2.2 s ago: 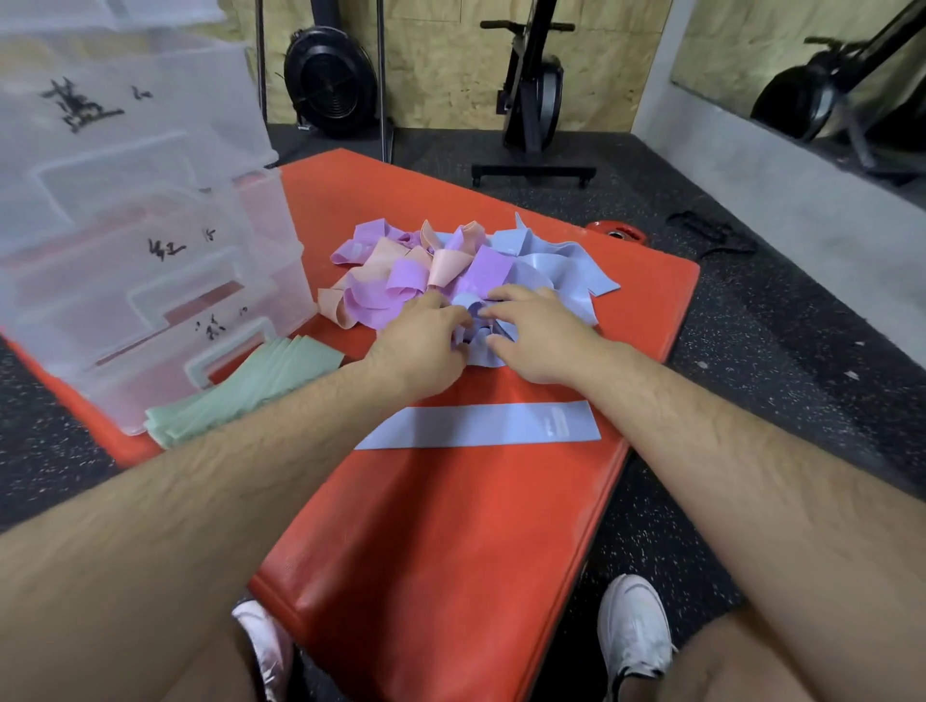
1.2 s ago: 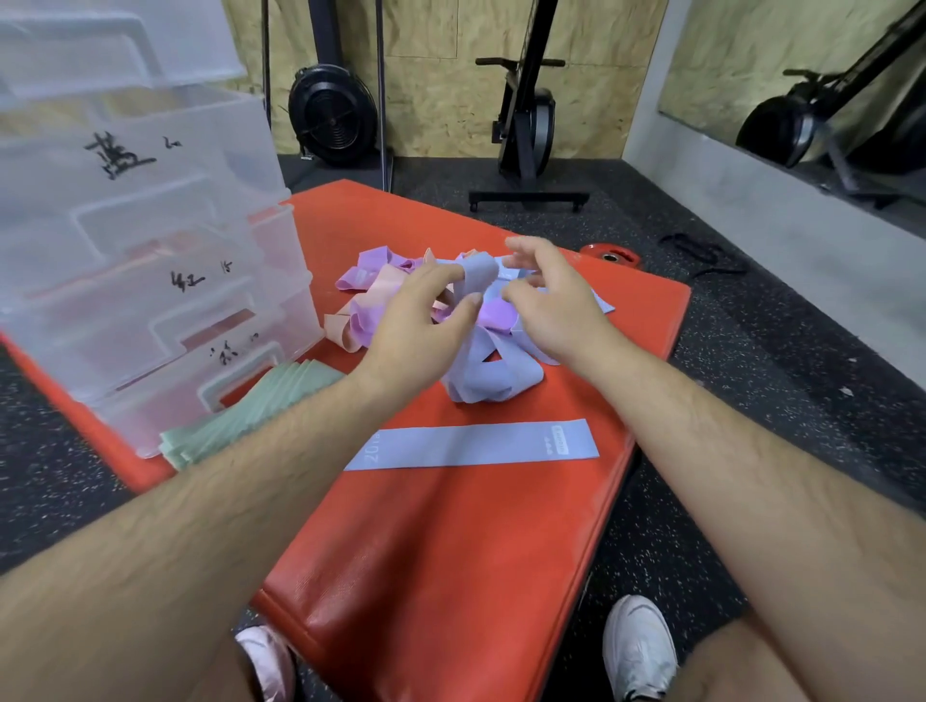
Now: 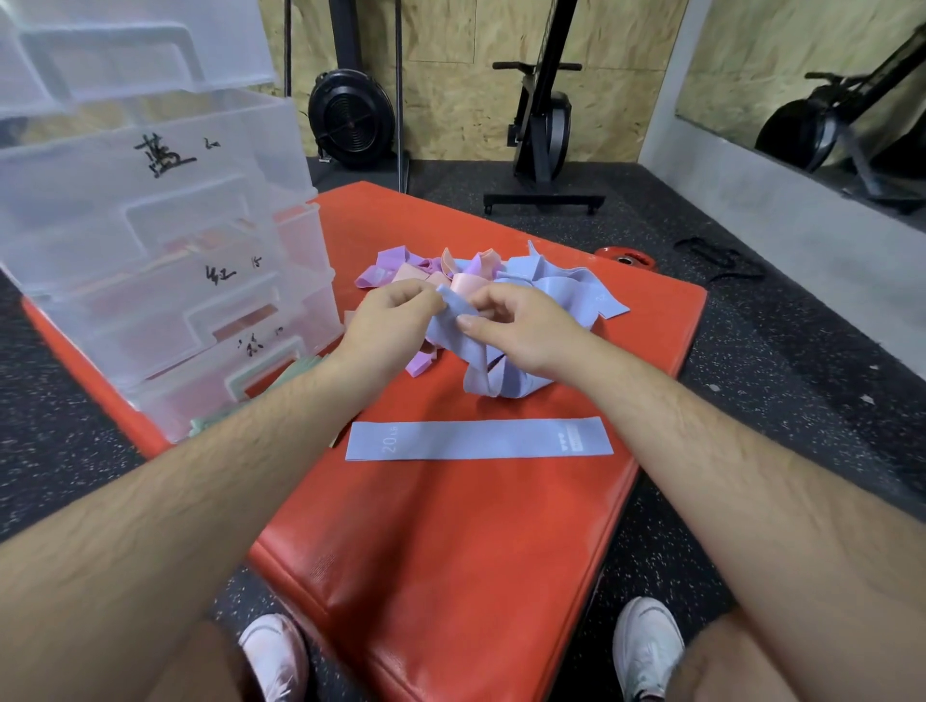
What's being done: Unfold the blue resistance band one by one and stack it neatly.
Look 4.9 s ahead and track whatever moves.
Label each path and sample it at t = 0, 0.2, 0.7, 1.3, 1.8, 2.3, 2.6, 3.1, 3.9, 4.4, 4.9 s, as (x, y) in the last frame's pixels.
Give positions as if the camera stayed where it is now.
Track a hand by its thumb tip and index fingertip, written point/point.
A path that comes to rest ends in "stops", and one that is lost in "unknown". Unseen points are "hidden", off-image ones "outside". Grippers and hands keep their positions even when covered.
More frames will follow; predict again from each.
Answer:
blue resistance band: (463, 330) (463, 344) (447, 336) (460, 327) (482, 321) (483, 313) (484, 367) (480, 450) (482, 450) (493, 444) (493, 444)
blue resistance band: (509, 381) (510, 387) (545, 390) (557, 388) (606, 390) (615, 405) (615, 405) (615, 405) (615, 405) (587, 405) (589, 376)
left hand: (441, 298)/(445, 317) (445, 297)/(440, 312) (397, 292)/(392, 310) (360, 295)/(361, 310) (361, 297)/(361, 314) (356, 303)/(354, 316) (368, 346)/(348, 363) (360, 416)/(351, 411) (371, 421)/(367, 421) (383, 415)/(398, 423) (480, 383)/(487, 391)
right hand: (461, 323)/(463, 324) (448, 321)/(460, 325) (486, 350)/(514, 344) (555, 332)/(568, 330) (578, 321)/(603, 327) (598, 303)/(603, 301) (609, 354)/(627, 356) (597, 435)/(608, 437) (605, 437)/(595, 411) (575, 403)/(592, 400) (593, 367)/(595, 361)

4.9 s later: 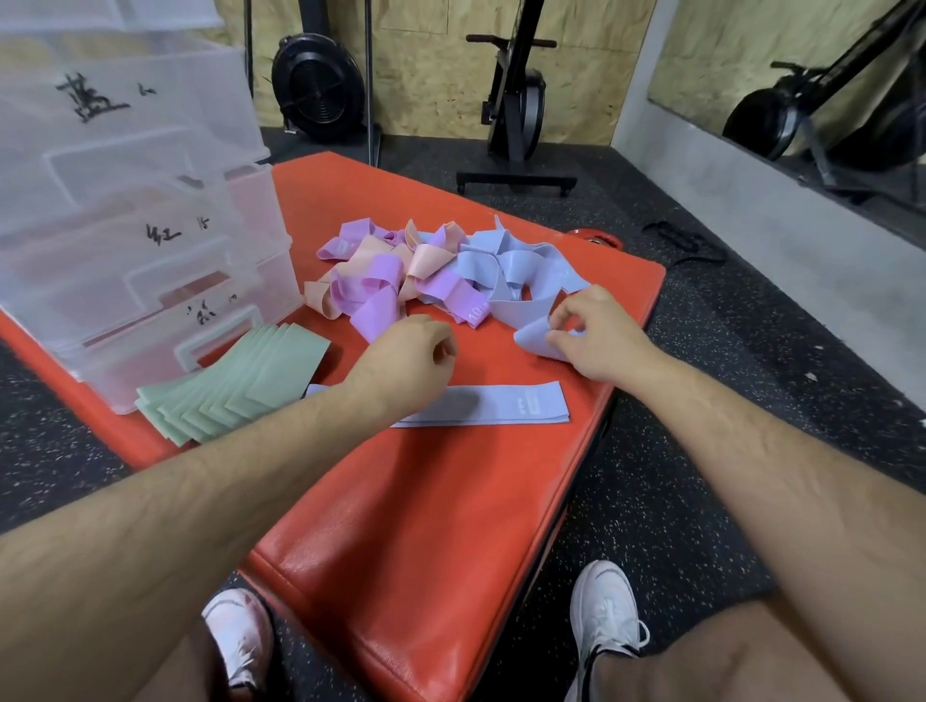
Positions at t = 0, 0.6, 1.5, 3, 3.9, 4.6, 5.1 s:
blue resistance band: (540, 339) (510, 309) (444, 350) (432, 310) (439, 414) (440, 415) (445, 394)
left hand: (439, 351)/(446, 360) (466, 312)/(452, 286) (402, 300)/(418, 295) (329, 268)/(325, 268) (327, 388)/(322, 376) (318, 389)/(325, 398) (438, 321)/(444, 331)
right hand: (551, 337)/(553, 331) (508, 290)/(502, 287) (442, 309)/(443, 319) (536, 348)/(543, 339) (564, 400)/(563, 396) (559, 400)/(550, 403) (509, 334)/(497, 330)

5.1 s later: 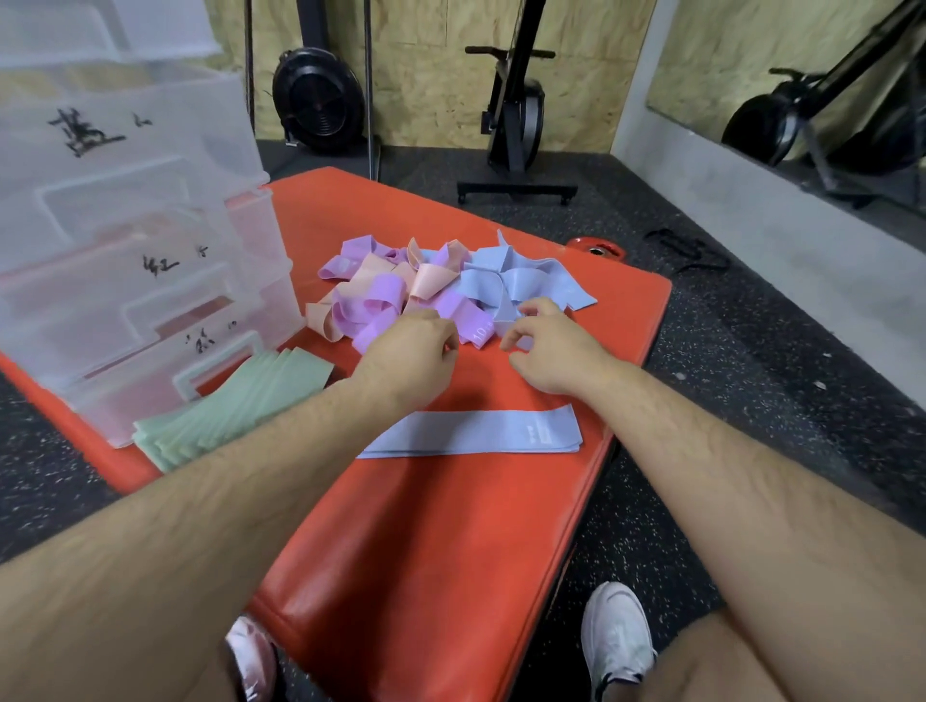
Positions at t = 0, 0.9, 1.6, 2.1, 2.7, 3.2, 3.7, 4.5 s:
blue resistance band: (509, 310) (515, 302) (508, 278) (474, 293) (466, 301) (470, 320) (468, 324) (448, 379)
left hand: (443, 345)/(449, 355) (512, 319)/(502, 326) (466, 281)/(473, 268) (453, 269)/(448, 267) (422, 260)/(417, 270) (369, 269)/(369, 276) (356, 293)/(347, 298) (323, 351)/(320, 354)
right hand: (515, 356)/(503, 352) (519, 322)/(510, 302) (516, 252)/(507, 240) (475, 297)/(473, 290) (495, 333)/(508, 333) (541, 337)/(543, 338) (564, 328)/(555, 319) (575, 384)/(571, 356)

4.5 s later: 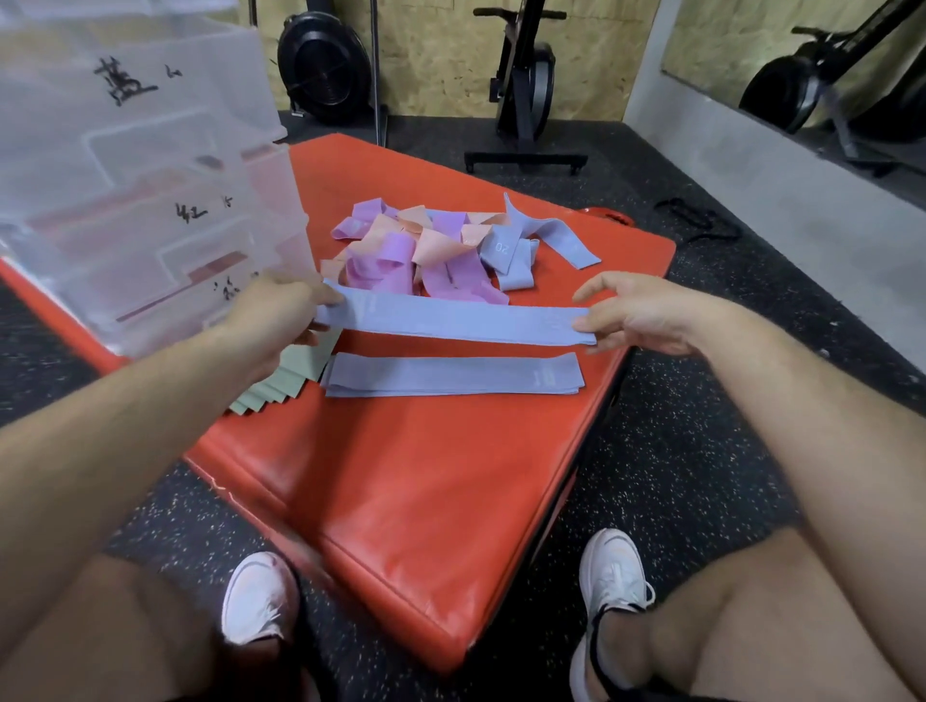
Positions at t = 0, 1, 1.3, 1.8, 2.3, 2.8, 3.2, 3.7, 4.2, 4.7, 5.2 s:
blue resistance band: (456, 318) (456, 375) (462, 362) stops
blue resistance band: (502, 249) (502, 249) (502, 249) (502, 249) (507, 239) (510, 178) (485, 225) (461, 233) (466, 257) (471, 274) (446, 265)
left hand: (340, 296)/(337, 299) (342, 365)/(340, 374) (373, 343)/(367, 348) (480, 303)/(484, 294) (478, 293)/(482, 276) (506, 213)/(492, 156) (492, 230)/(474, 187) (449, 215)/(450, 206) (447, 207)/(443, 200) (449, 218)/(451, 213) (397, 222)/(395, 231)
right hand: (575, 330)/(572, 305) (561, 371)/(562, 367) (536, 341)/(544, 344) (502, 308)/(503, 296) (536, 268)/(532, 232) (547, 191)/(533, 137) (505, 221)/(480, 200) (442, 256)/(439, 222) (454, 219)/(449, 213) (457, 241)/(460, 245) (484, 296)/(497, 289)

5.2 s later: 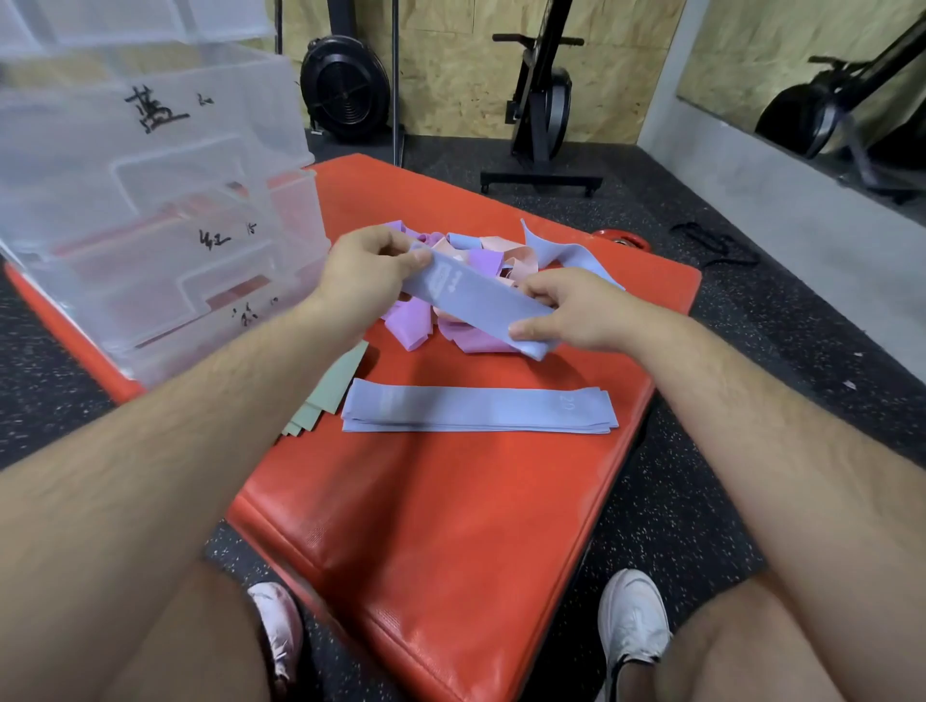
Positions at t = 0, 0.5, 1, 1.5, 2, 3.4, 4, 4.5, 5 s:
blue resistance band: (475, 300) (492, 346) (483, 412) (482, 423) (503, 405) stops
blue resistance band: (537, 302) (537, 302) (537, 302) (537, 302) (537, 302) (575, 238) (542, 243) (552, 307) (558, 269)
left hand: (424, 253)/(422, 262) (373, 310)/(364, 314) (366, 377)/(364, 360) (357, 395)/(366, 394) (433, 354)/(439, 352) (518, 313)/(517, 274) (524, 265)/(533, 246) (524, 273)/(528, 263) (517, 232)/(511, 239)
right hand: (511, 330)/(525, 323) (596, 361)/(594, 348) (606, 406)/(599, 396) (605, 411)/(589, 411) (566, 339)/(556, 350) (609, 202)/(608, 159) (582, 211)/(571, 170) (564, 277)/(570, 257) (557, 255)/(556, 258)

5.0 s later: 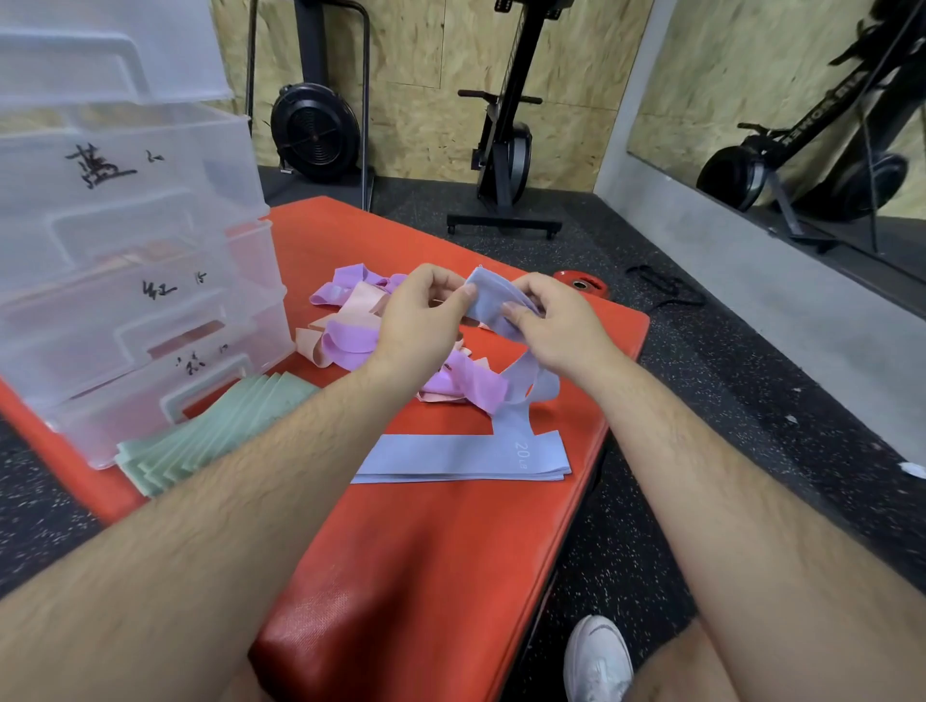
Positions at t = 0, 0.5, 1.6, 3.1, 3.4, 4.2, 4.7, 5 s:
blue resistance band: (509, 318) (497, 334) (445, 381) (444, 459) stops
blue resistance band: (537, 309) (537, 309) (537, 309) (537, 309) (537, 309) (559, 322) (468, 339) (477, 393)
left hand: (468, 285)/(462, 291) (470, 294)/(458, 307) (332, 352)/(318, 362) (484, 339)/(484, 322) (538, 342)/(530, 340) (549, 331)/(566, 338) (469, 314)/(465, 334) (422, 321)/(427, 310)
right hand: (508, 306)/(507, 309) (494, 320)/(493, 323) (567, 391)/(560, 390) (517, 356)/(509, 330) (556, 345)/(552, 321) (568, 336)/(559, 329) (456, 349)/(461, 344) (462, 348)/(447, 317)

